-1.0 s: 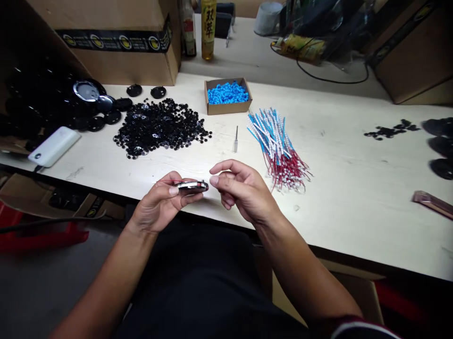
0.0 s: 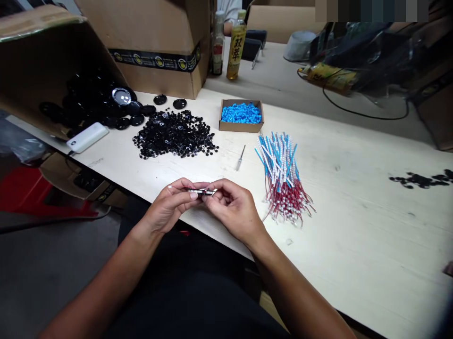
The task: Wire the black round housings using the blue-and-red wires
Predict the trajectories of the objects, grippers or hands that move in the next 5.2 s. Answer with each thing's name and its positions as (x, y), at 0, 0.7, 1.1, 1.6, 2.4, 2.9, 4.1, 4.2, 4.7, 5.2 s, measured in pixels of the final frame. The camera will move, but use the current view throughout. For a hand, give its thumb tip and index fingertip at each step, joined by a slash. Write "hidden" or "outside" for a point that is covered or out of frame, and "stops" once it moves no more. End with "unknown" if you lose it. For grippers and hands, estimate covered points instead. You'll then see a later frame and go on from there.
black round housing: (201, 193) (196, 194) (178, 197) (160, 201) (157, 200) (161, 188) hidden hidden hidden hidden
white strip with red wire: (202, 191) (187, 196) (167, 200) (151, 201) (148, 216) (155, 202) hidden hidden hidden hidden
left hand: (199, 194)/(193, 189) (199, 201)/(190, 197) (182, 205)/(174, 201) (165, 211)/(162, 201) (158, 219)/(155, 175) (146, 185)/(157, 189) (66, 181)/(74, 182) (69, 187)/(77, 186) (61, 153)/(74, 155) (103, 118)/(96, 112)
right hand: (205, 198)/(202, 191) (195, 200)/(200, 194) (178, 205)/(183, 199) (162, 209)/(166, 199) (158, 198)/(168, 203) (156, 184)/(166, 191) (169, 175)/(178, 177) (169, 177)/(178, 179) (167, 176)/(175, 181) (165, 175)/(172, 181)

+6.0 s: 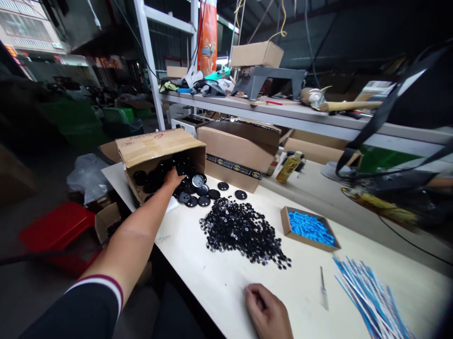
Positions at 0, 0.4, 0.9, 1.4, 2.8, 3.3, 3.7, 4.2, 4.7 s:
black round housing: hidden hidden (186, 181) (225, 261) (228, 279) (225, 278) stops
left hand: (185, 171)/(182, 169) (184, 171)/(181, 170) (184, 179)/(191, 184) (212, 257)/(235, 274) (226, 258)/(240, 269) (223, 256)/(239, 267) stops
right hand: (246, 291)/(246, 298) (246, 290)/(245, 297) (246, 290)/(245, 295) (249, 273)/(245, 269) (241, 236)/(237, 226) (242, 234)/(242, 233) (247, 233)/(247, 234) (252, 235)/(248, 233) (253, 234)/(251, 234)

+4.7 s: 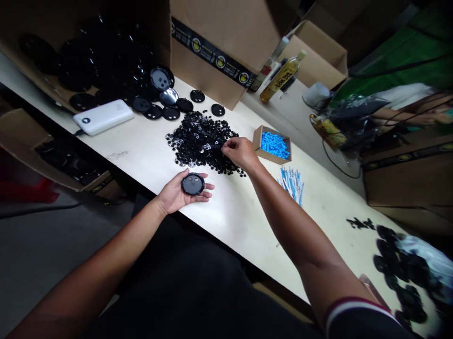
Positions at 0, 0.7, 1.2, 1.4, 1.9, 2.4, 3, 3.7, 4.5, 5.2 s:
black round housing: (193, 185) (193, 184) (192, 184) (192, 185) (202, 196) (203, 204) (197, 192) (201, 195) stops
small black button piece: hidden (221, 148) (222, 161) (224, 169) (215, 189) (213, 192) (208, 184) (216, 181) (206, 190) (204, 192)
left hand: (190, 169)/(207, 176) (189, 170)/(206, 176) (190, 169)/(206, 176) (190, 170)/(206, 177) (205, 179)/(210, 187) (215, 191)/(214, 196) (209, 184)/(205, 185) (205, 183)/(208, 185) (209, 193)/(209, 190) (208, 191)/(214, 190)
right hand: (225, 149)/(223, 150) (224, 146)/(223, 147) (226, 157)/(226, 158) (227, 170)/(228, 167) (219, 190)/(218, 189) (220, 194)/(213, 193) (213, 189)/(211, 187) (221, 186)/(220, 187) (210, 192)/(209, 194) (207, 194)/(207, 195)

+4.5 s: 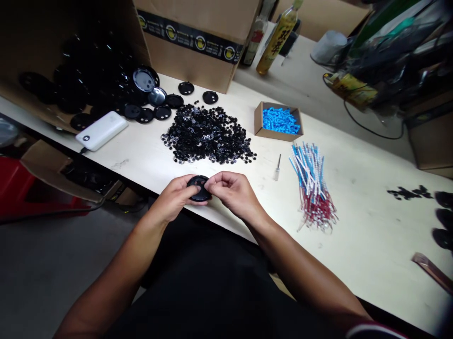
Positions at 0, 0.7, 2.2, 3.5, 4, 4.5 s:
left hand: (206, 187)/(207, 184) (204, 185)/(211, 183) (201, 185)/(206, 177) (202, 181)/(201, 191) stops

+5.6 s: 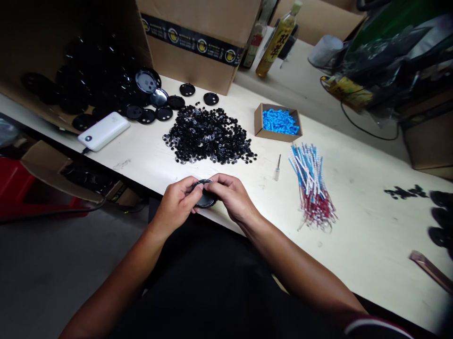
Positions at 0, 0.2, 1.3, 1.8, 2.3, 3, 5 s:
black round housing: (205, 194) (205, 194) (202, 193) (204, 193) (202, 191) (207, 195) (223, 178)
right hand: (204, 185)/(208, 190) (204, 185)/(207, 190) (203, 188)/(209, 192) (205, 185)/(210, 192) (206, 185)/(209, 190) (207, 186)/(211, 189) (228, 176)/(228, 176)

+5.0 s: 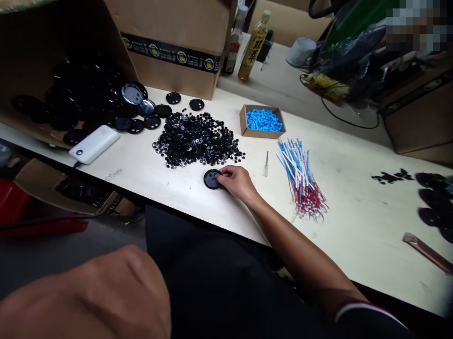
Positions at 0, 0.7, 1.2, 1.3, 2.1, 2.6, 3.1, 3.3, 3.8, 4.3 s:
white strip with red wire: hidden hidden hidden hidden (320, 215) (295, 207) (265, 222) (251, 207) (264, 231) (256, 255)
right hand: (218, 176)/(218, 177) (228, 175)/(224, 175) (278, 202)/(273, 204) (291, 209)/(290, 214) (324, 218)/(321, 224) (283, 238)/(282, 239) (256, 253)/(260, 249) (275, 240)/(274, 239) (286, 234)/(280, 237) (276, 235)/(272, 238)

